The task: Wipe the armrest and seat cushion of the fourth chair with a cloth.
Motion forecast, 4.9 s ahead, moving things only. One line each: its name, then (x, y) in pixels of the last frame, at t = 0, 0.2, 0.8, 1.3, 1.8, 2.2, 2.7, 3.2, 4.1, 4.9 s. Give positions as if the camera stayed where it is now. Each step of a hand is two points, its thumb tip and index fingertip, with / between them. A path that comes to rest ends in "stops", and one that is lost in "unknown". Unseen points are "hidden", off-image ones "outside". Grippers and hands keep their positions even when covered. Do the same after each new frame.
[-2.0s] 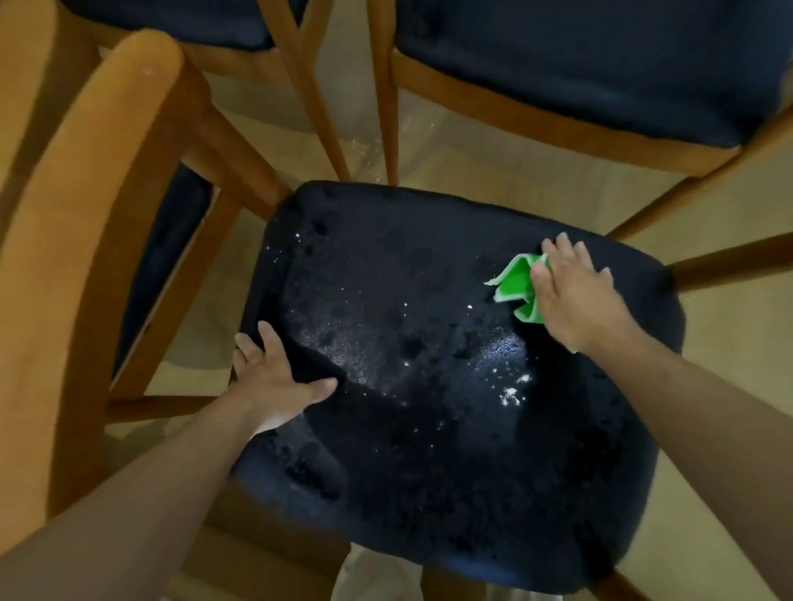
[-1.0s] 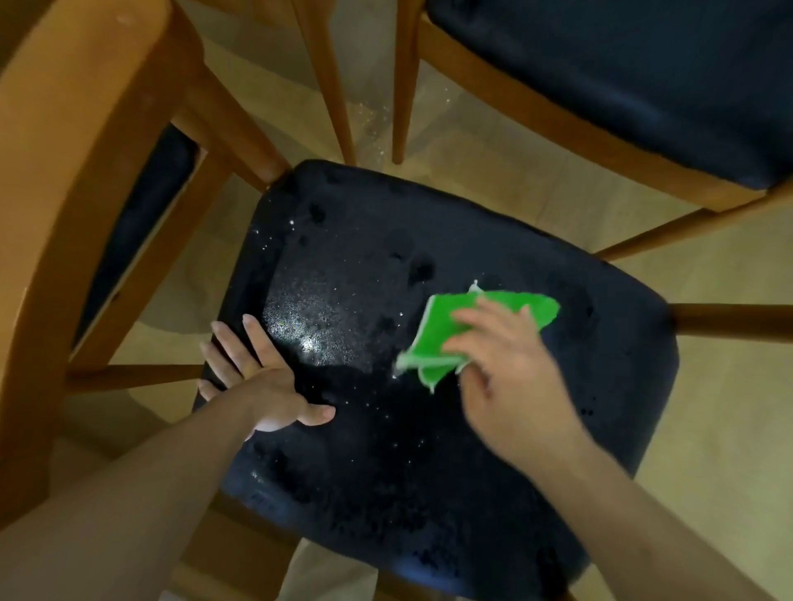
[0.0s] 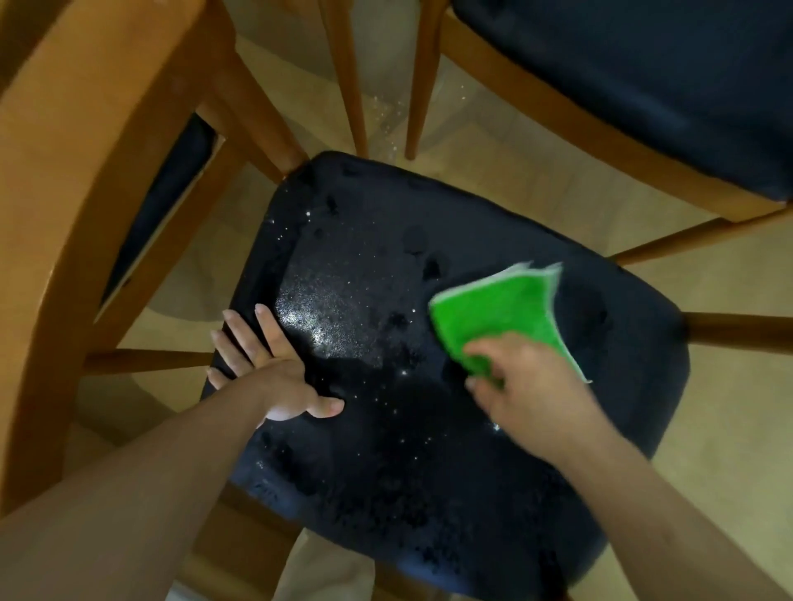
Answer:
green cloth with white trim: (506, 322) (489, 343) (488, 409) (541, 338) (566, 314) (421, 463) (425, 349) (436, 257) (320, 302) (303, 328)
left hand: (347, 410)/(254, 310) (348, 408)/(256, 310) (351, 407)/(260, 311) (348, 412)/(254, 309) (347, 410)/(257, 311) (350, 406)/(258, 309) (341, 409)/(249, 307) (346, 414)/(249, 311) (110, 195)/(33, 84) (115, 197)/(63, 100)
right hand: (470, 375)/(460, 346) (458, 364)/(460, 323) (443, 407)/(471, 361) (499, 326)/(535, 288) (530, 301)/(554, 257) (388, 497)/(374, 438) (381, 363)/(395, 310) (396, 251)/(410, 206) (259, 320)/(253, 271) (244, 361)/(225, 324)

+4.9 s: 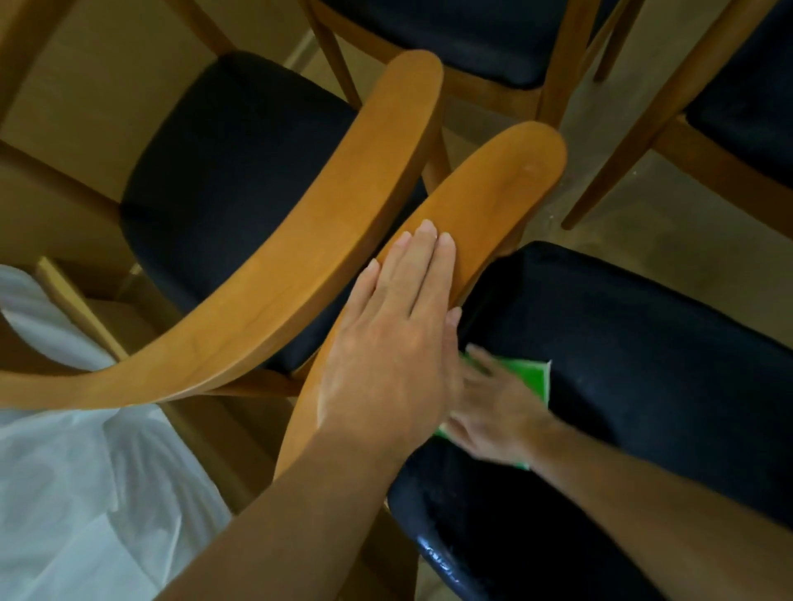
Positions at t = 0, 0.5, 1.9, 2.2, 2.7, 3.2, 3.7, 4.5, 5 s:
green cloth with white trim: (496, 403) (466, 506) (512, 594) (547, 387) (476, 491) (450, 470) (539, 337) (499, 343) (511, 365)
left hand: (452, 305)/(437, 232) (448, 302)/(435, 227) (462, 290)/(445, 209) (465, 294)/(451, 221) (457, 292)/(445, 212) (454, 287)/(441, 208) (457, 302)/(438, 223) stops
right hand: (439, 423)/(421, 382) (436, 548)/(414, 489) outside/(458, 590) (514, 398)/(504, 353) (455, 521)/(428, 472) (417, 501)/(410, 446) (500, 343)/(506, 302) (453, 353)/(458, 310) (466, 374)/(479, 326)

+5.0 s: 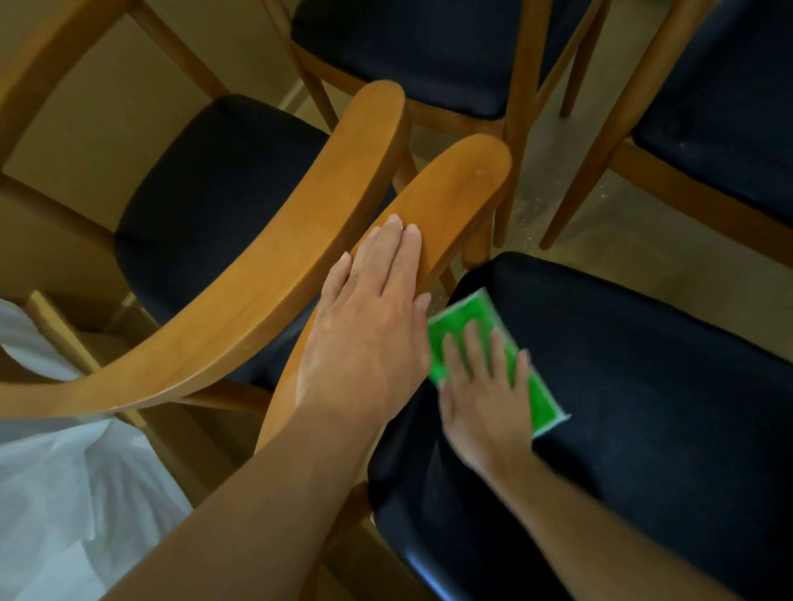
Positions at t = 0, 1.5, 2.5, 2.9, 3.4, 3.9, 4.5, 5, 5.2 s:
green cloth with white trim: (488, 369) (630, 348) (601, 566) (787, 427) (679, 581) outside outside outside outside
left hand: (423, 293)/(404, 224) (425, 294)/(405, 223) (564, 473)/(558, 401) (527, 534)/(478, 437) (522, 531)/(476, 437) (524, 529)/(476, 431) (525, 532)/(480, 433) (499, 481)/(472, 438) (536, 503)/(522, 505)
right hand: (446, 380)/(456, 334) (608, 351)/(602, 326) outside/(547, 565) outside (644, 578)/(672, 522) outside outside outside/(521, 567) outside/(542, 583)

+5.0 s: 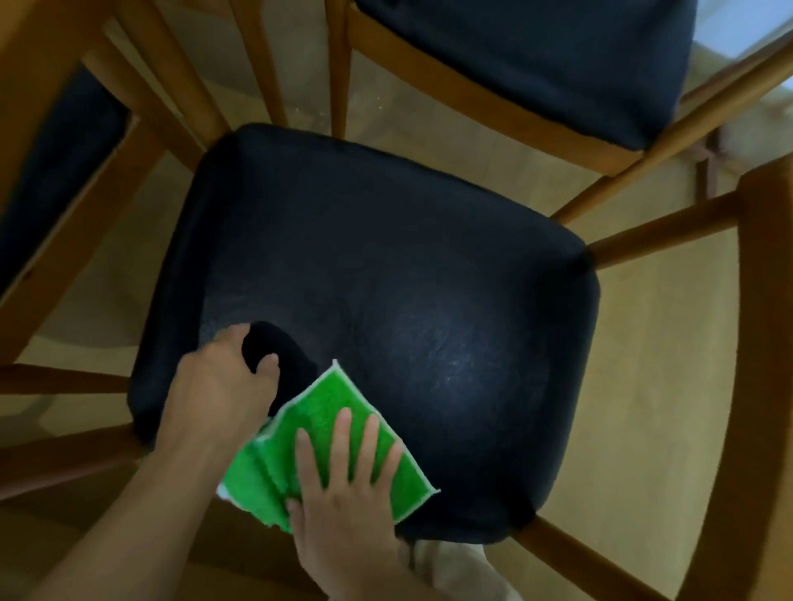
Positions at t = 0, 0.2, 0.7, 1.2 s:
green cloth with white trim: (328, 461) (356, 459) (488, 249) (294, 469)
left hand: (271, 351)/(241, 322) (306, 355)/(293, 363) (332, 383)/(302, 410) (188, 423)/(178, 428)
right hand: (294, 506)/(325, 431) (355, 491)/(340, 433) (468, 233)/(501, 207) (292, 534)/(240, 492)

